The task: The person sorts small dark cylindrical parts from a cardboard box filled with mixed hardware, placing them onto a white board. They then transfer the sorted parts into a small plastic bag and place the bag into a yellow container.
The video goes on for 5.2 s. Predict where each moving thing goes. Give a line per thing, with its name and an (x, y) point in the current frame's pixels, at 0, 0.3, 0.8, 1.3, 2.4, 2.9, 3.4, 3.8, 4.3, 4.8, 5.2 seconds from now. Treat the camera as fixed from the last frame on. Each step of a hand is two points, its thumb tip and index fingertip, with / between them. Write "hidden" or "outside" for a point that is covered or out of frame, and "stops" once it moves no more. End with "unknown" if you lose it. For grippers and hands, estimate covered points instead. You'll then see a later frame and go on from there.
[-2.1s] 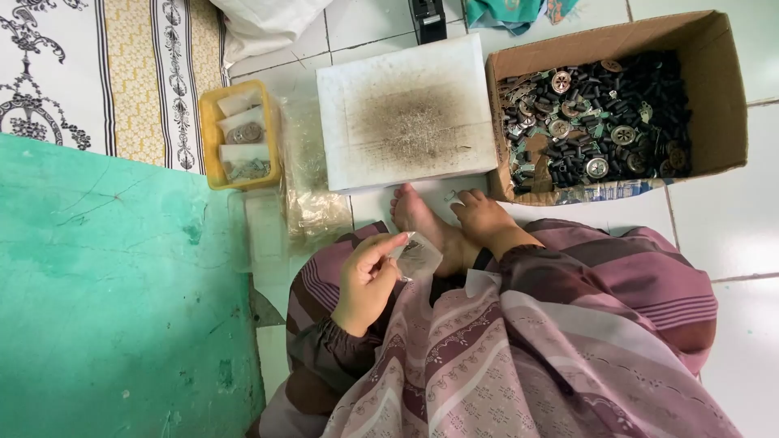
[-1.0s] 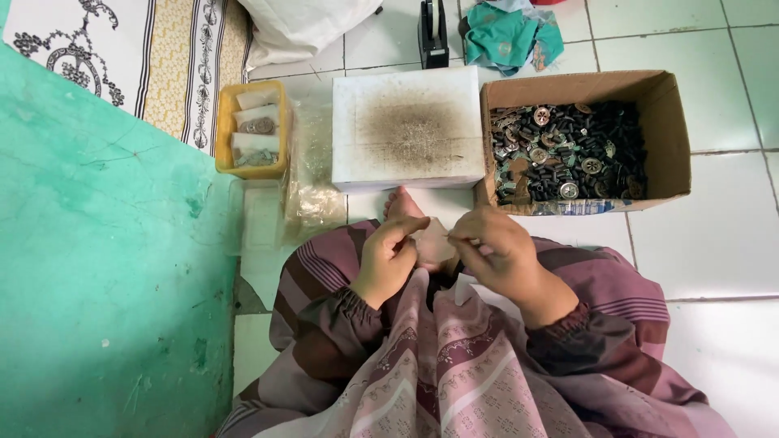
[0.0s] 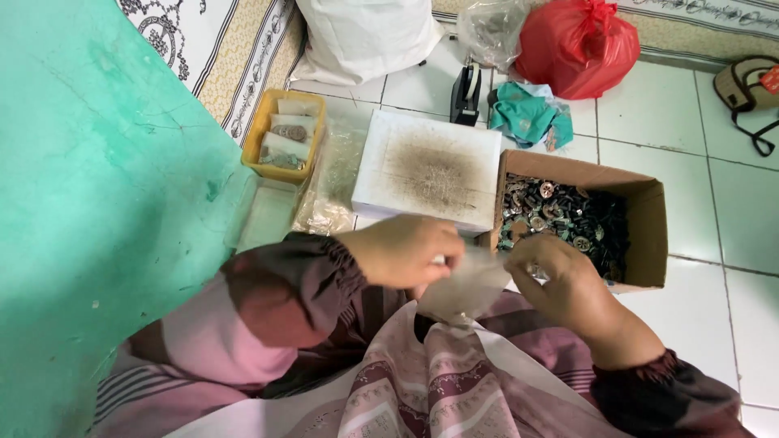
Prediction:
small clear plastic bag of metal parts: (466, 290) (491, 167) (465, 175) (465, 176) (460, 188) (460, 193) (464, 185) (466, 190) (469, 193) stops
left hand: (448, 275)/(442, 276) (468, 152)/(467, 149) (445, 233)/(447, 215) (461, 184)/(468, 166) (451, 206)/(456, 182) (427, 226)/(440, 214) (450, 213)/(446, 215) (447, 208)/(450, 180) (460, 224)/(464, 212) (464, 216)/(462, 214) (458, 209)/(468, 204)
right hand: (508, 266)/(510, 263) (536, 148)/(524, 142) (483, 224)/(485, 208) (467, 188)/(469, 168) (466, 196)/(465, 180) (482, 239)/(472, 219) (480, 218)/(478, 215) (487, 224)/(495, 220) (480, 228)/(489, 226) (485, 216)/(482, 213) (487, 222)/(493, 206)

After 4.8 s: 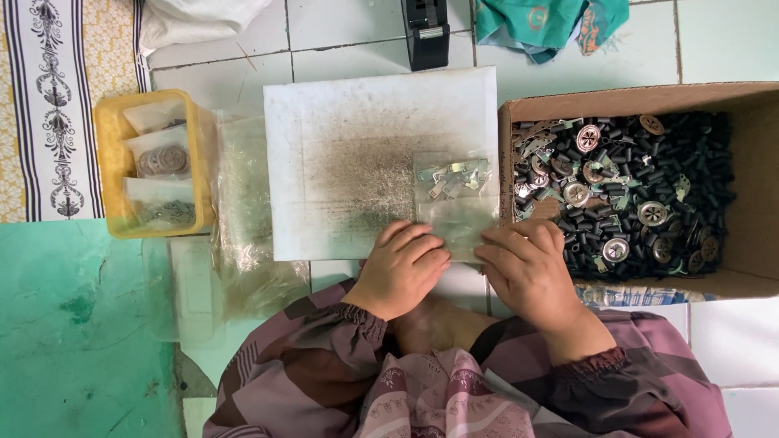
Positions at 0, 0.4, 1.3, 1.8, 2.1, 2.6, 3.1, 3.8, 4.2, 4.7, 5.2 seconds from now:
small clear plastic bag of metal parts: (454, 204) (459, 208) (457, 212) (458, 225) (458, 228) (455, 222) (457, 219) (446, 210) (446, 204) (451, 200) (452, 208)
left hand: (449, 258)/(447, 253) (438, 246)/(453, 237) (444, 250)/(442, 243) (437, 245)/(440, 239) (451, 251)/(451, 242) (460, 283)/(467, 236) (448, 288)/(465, 239) (441, 255)/(456, 219) (454, 269)/(464, 218) (454, 263)/(469, 218) (455, 265)/(470, 222)
right hand: (485, 251)/(478, 249) (492, 245)/(496, 224) (468, 255)/(485, 239) (490, 248)/(494, 241) (483, 243)/(502, 230) (452, 279)/(464, 227) (450, 298)/(468, 224) (472, 113)/(472, 97) (449, 18)/(454, 25) (447, 8)/(454, 17) (448, 55)/(456, 64)

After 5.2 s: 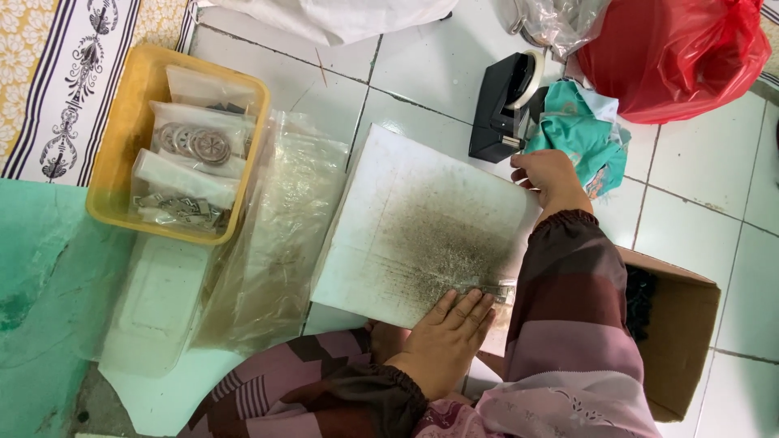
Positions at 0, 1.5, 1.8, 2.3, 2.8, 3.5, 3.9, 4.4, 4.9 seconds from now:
small clear plastic bag of metal parts: (480, 292) (487, 275) (489, 278) (490, 272) (486, 267) (482, 297) (297, 184) (202, 136) (202, 136)
left hand: (471, 347)/(494, 311) (476, 325)/(486, 305) (472, 327)/(483, 315) (480, 328)/(499, 295) (480, 338)/(493, 300) (451, 291)/(462, 287) (235, 213)/(213, 186) (153, 184)/(148, 162) (408, 310)/(413, 300)
right hand: (511, 160)/(514, 170) (500, 297)/(506, 293) (499, 296)/(528, 295) (489, 303)/(503, 277) (480, 313)/(503, 275) (472, 302)/(478, 302) (313, 208)/(328, 181) (259, 236)/(253, 220) (450, 412)/(451, 400)

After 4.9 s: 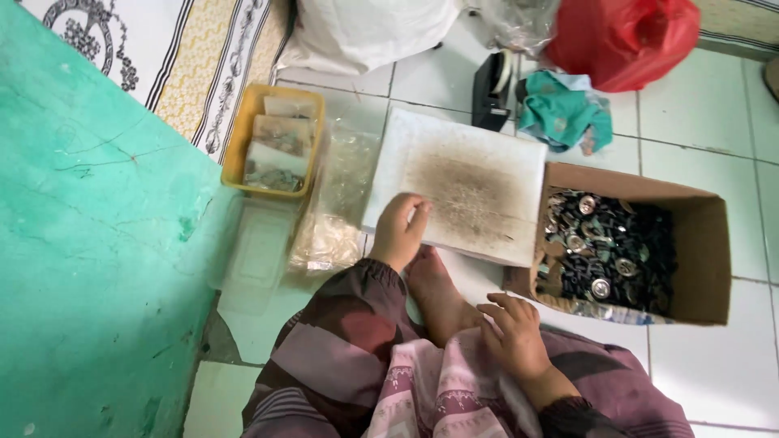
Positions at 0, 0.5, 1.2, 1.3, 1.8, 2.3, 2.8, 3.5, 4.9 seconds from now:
left hand: (426, 205)/(430, 206) (474, 296)/(475, 293) (387, 230)/(369, 230) (387, 233)/(371, 234) (474, 297)/(466, 273) (486, 353)/(486, 328) (456, 330)/(456, 312) (460, 323)/(461, 306) (557, 272)/(553, 256)
right hand: (484, 322)/(482, 308) (500, 313)/(507, 293) (514, 295)/(537, 258) (512, 299)/(536, 261) (509, 327)/(513, 298) (503, 346)/(500, 320) (571, 318)/(582, 293) (565, 305)/(567, 308) (542, 262)/(543, 255)

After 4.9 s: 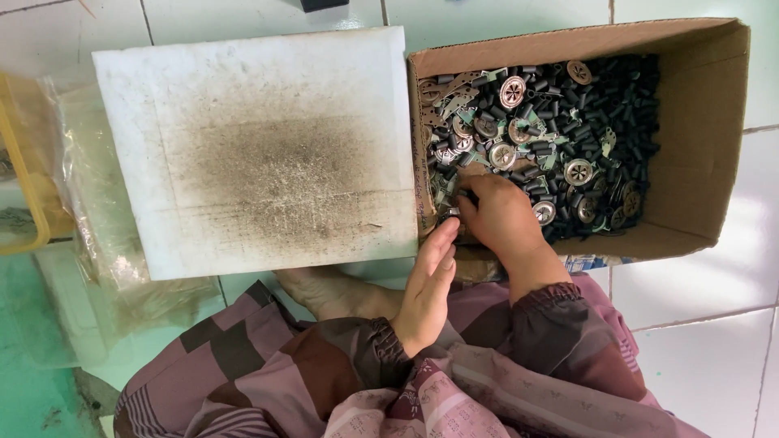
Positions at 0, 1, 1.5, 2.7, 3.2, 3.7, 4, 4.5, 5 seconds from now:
handful of small dark cylindrical parts: (450, 214) (455, 274) (455, 276) (457, 272) (469, 268) stops
left hand: (448, 259)/(451, 220) (440, 254)/(466, 246) (440, 256)/(465, 247) (438, 257)/(466, 252) (454, 251)/(487, 247) stops
right hand: (460, 198)/(463, 184) (471, 201)/(475, 197) (465, 176)/(455, 172) (549, 182)/(539, 169) (512, 197)/(509, 175) (525, 168)/(531, 154) (530, 177)/(534, 167) (535, 170)/(528, 159) (538, 178)/(533, 167)

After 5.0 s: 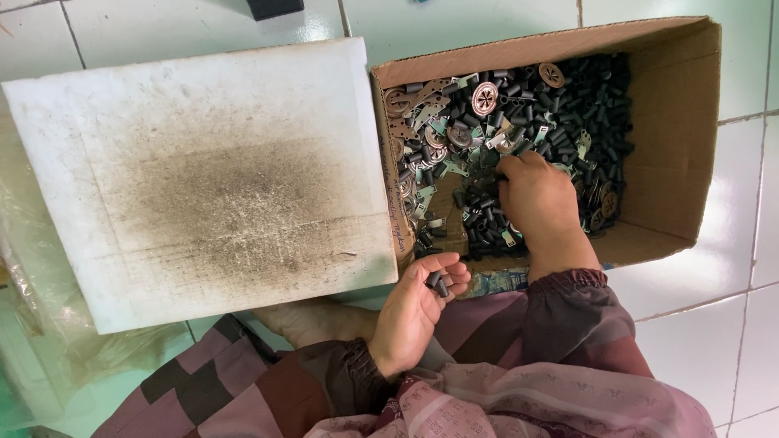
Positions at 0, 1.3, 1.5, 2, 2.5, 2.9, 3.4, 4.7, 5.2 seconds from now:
handful of small dark cylindrical parts: (437, 283) (448, 293) (449, 298) (449, 294) (432, 296) (290, 226) (289, 218) (298, 220) (298, 220)
left hand: (415, 268)/(455, 259) (437, 276)/(455, 280) (448, 281)/(457, 281) (448, 280)/(461, 278) (438, 302)/(452, 296) (240, 235)/(278, 211) (214, 254)/(263, 207) (416, 305)/(441, 273) (185, 142)/(203, 119)
right hand: (508, 182)/(502, 171) (509, 190)/(506, 179) (493, 196)/(497, 190) (486, 170)/(473, 161) (464, 187)/(467, 183) (337, 221)/(330, 215) (318, 219)/(302, 198) (482, 188)/(478, 172) (482, 188)/(480, 176)

